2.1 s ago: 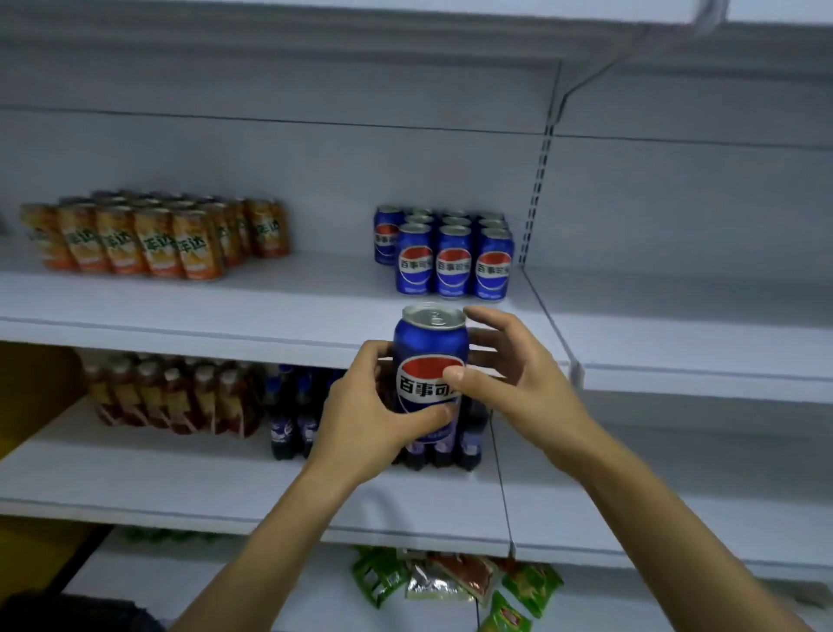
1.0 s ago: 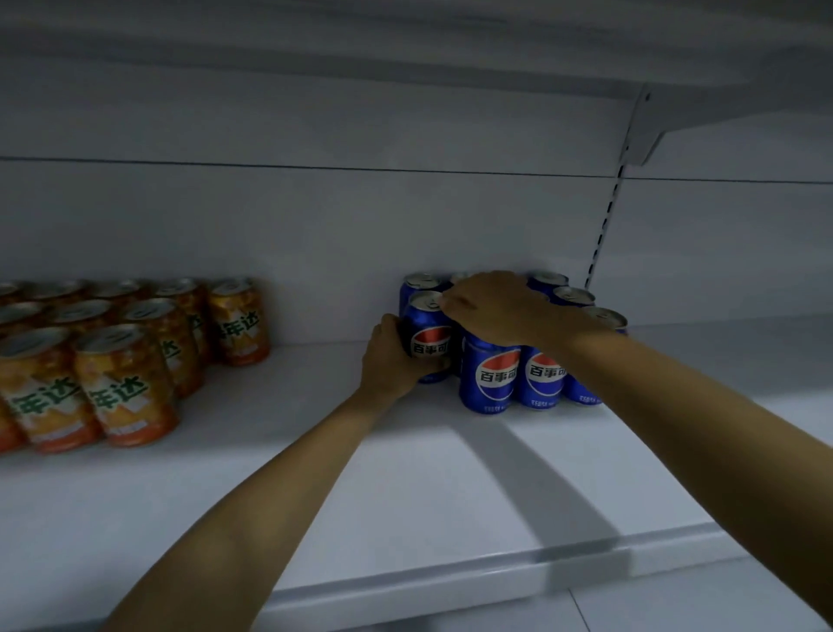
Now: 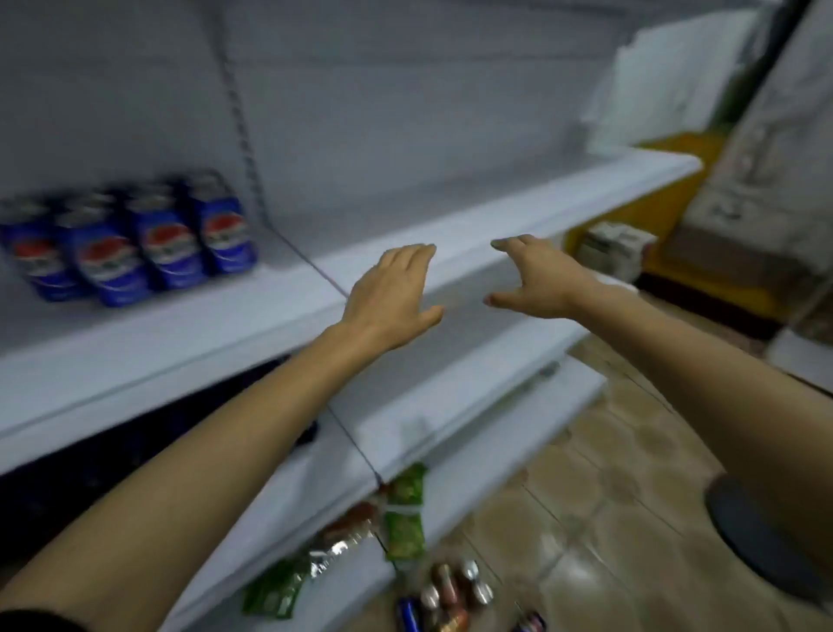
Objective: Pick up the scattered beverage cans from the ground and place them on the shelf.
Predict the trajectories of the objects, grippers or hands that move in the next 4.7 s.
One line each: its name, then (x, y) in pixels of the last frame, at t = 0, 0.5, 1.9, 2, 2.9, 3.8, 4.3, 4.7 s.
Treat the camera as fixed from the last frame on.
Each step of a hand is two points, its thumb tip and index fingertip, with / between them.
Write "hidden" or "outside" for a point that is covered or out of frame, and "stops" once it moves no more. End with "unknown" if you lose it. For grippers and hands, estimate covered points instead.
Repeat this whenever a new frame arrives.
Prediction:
blue Pepsi can: hidden (493, 612) outside outside (511, 574) (226, 337) (6, 292) (55, 277)
left hand: (444, 302)/(428, 238) (505, 617)/(486, 586) outside/(443, 630) outside/(452, 626) (507, 534)/(499, 517) (252, 349)/(172, 294) (11, 298)/outside (50, 281)/(8, 251)
right hand: (481, 296)/(495, 238) (606, 606)/(627, 582) outside outside (546, 608)/(515, 587) (255, 417)/(244, 346) outside (7, 341)/(29, 271)

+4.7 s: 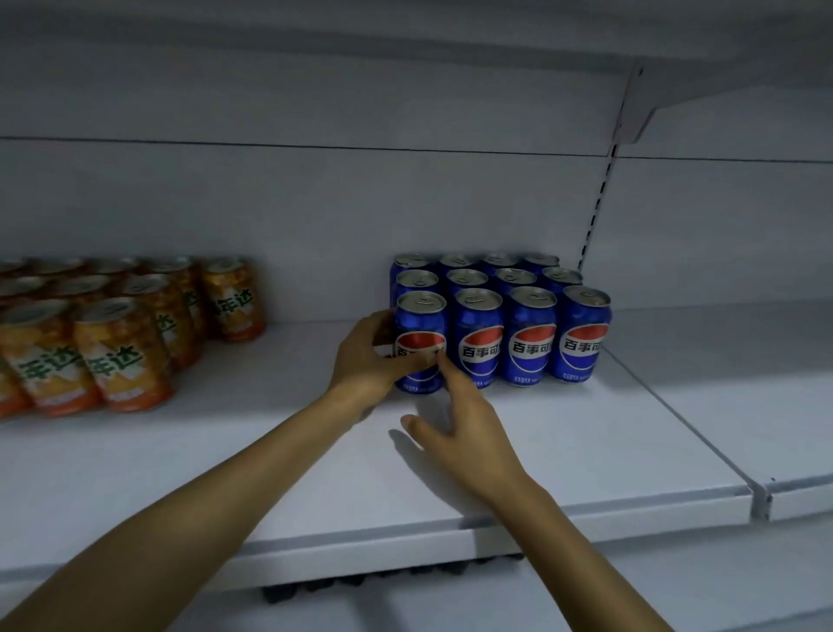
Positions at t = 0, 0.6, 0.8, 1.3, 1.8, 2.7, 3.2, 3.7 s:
left hand: (438, 357)/(406, 315) (703, 507)/(670, 385) outside outside outside outside outside outside
right hand: (404, 414)/(431, 346) (668, 499)/(702, 434) outside outside outside outside outside outside

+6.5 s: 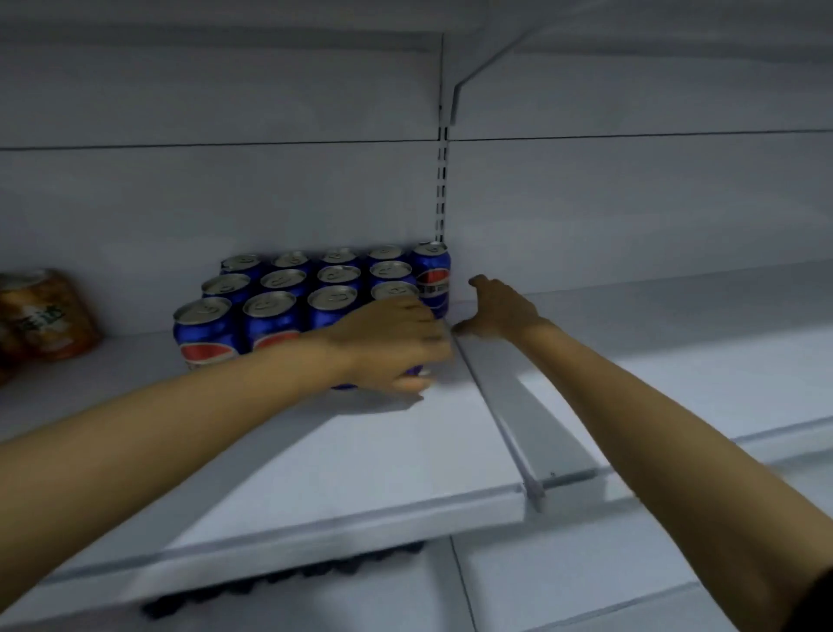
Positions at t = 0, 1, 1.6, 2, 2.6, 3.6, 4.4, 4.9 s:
blue Pepsi can: outside outside outside outside outside outside (611, 437) (440, 304)
left hand: (435, 374)/(435, 353) outside outside outside outside outside (492, 435)/(478, 394) unknown
right hand: (449, 332)/(473, 281) outside outside outside outside outside (538, 436)/(574, 318) (426, 325)/(447, 269)

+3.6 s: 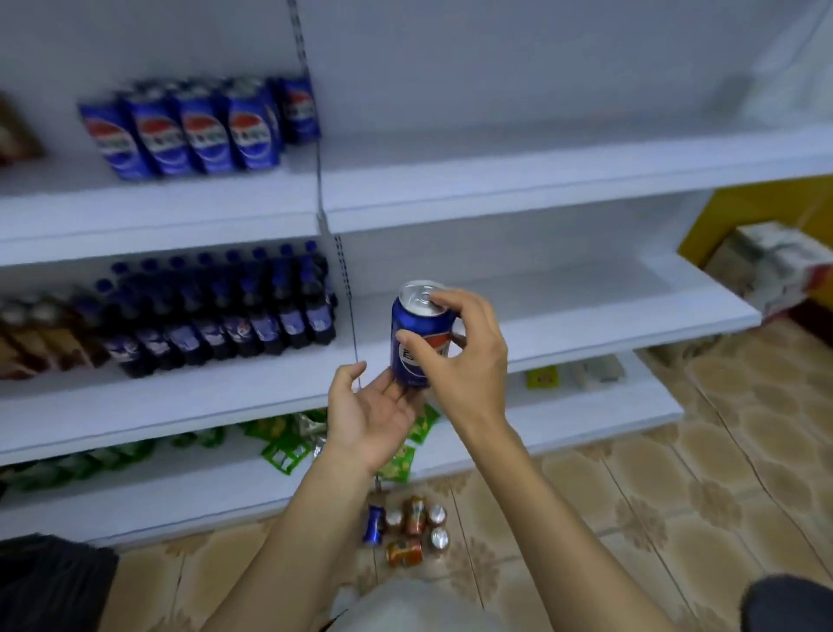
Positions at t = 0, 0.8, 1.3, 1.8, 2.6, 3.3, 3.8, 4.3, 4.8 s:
blue Pepsi can: (422, 334) (287, 111) (293, 115) (292, 111) (296, 117) stops
orange Mirinda can: (405, 552) (405, 552) (405, 552) (405, 552) (405, 552) (405, 552) (405, 552) (407, 565) (424, 515)
left hand: (377, 365)/(416, 360) (259, 148)/(262, 133) unknown
right hand: (403, 335)/(430, 296) (274, 138)/(281, 57) (280, 131)/(294, 85) (276, 141)/(295, 75) (489, 278)/(520, 227) (435, 579)/(452, 575) (405, 558)/(426, 553) (418, 558)/(419, 573) (455, 539)/(426, 538)

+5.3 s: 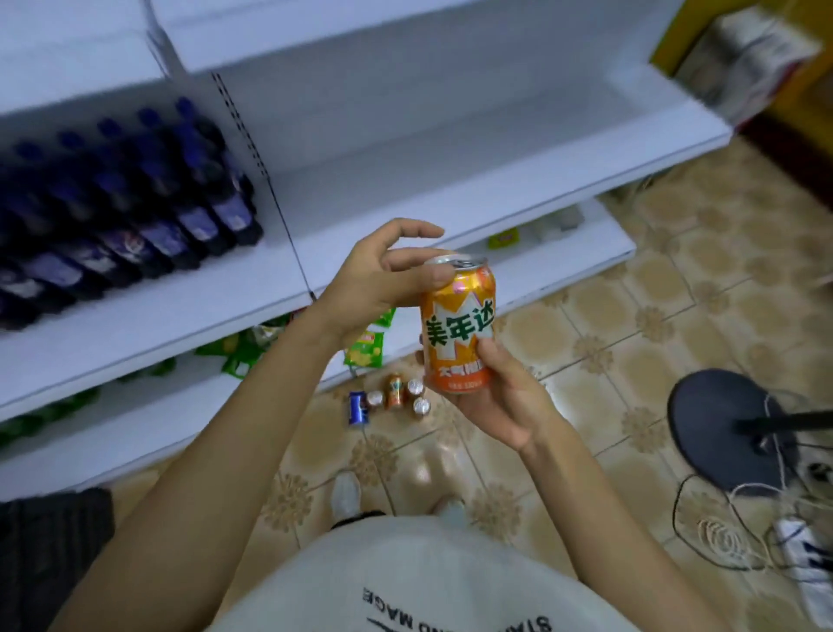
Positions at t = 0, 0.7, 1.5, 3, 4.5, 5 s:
orange Mirinda can: (458, 324) (235, 98) hidden outside hidden hidden
left hand: (458, 272)/(446, 238) (167, 210)/(285, 182) unknown
right hand: (469, 342)/(426, 321) (199, 132)/(200, 99) unknown

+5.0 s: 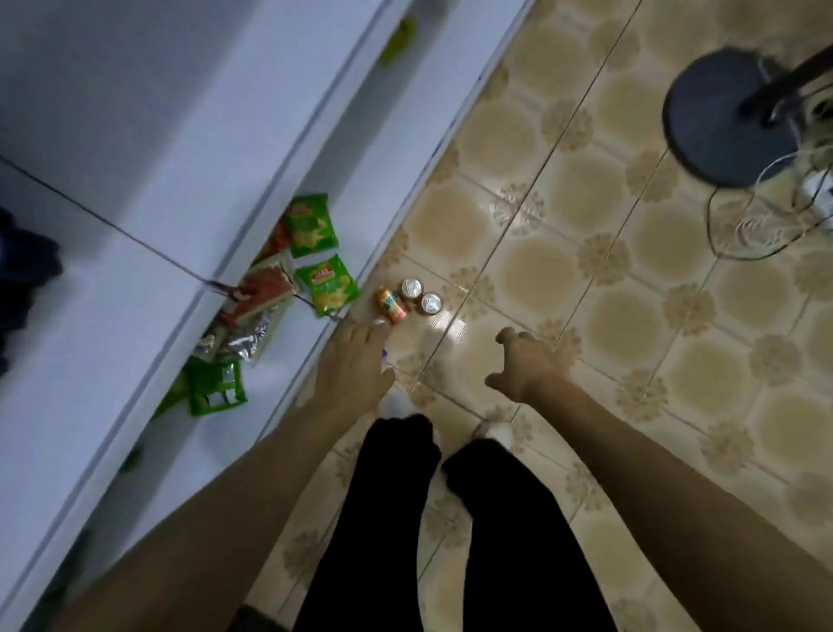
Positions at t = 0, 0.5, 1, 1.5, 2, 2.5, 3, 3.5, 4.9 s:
orange Mirinda can: (429, 305) (429, 305) (437, 320) (455, 231) hidden hidden hidden hidden hidden
left hand: (391, 369)/(383, 325) (437, 337)/(421, 324) (448, 347)/(417, 328) (491, 271)/(424, 214) unknown
right hand: (486, 376)/(501, 339) (431, 319)/(440, 296) (431, 323)/(432, 306) (485, 192)/(470, 163) unknown

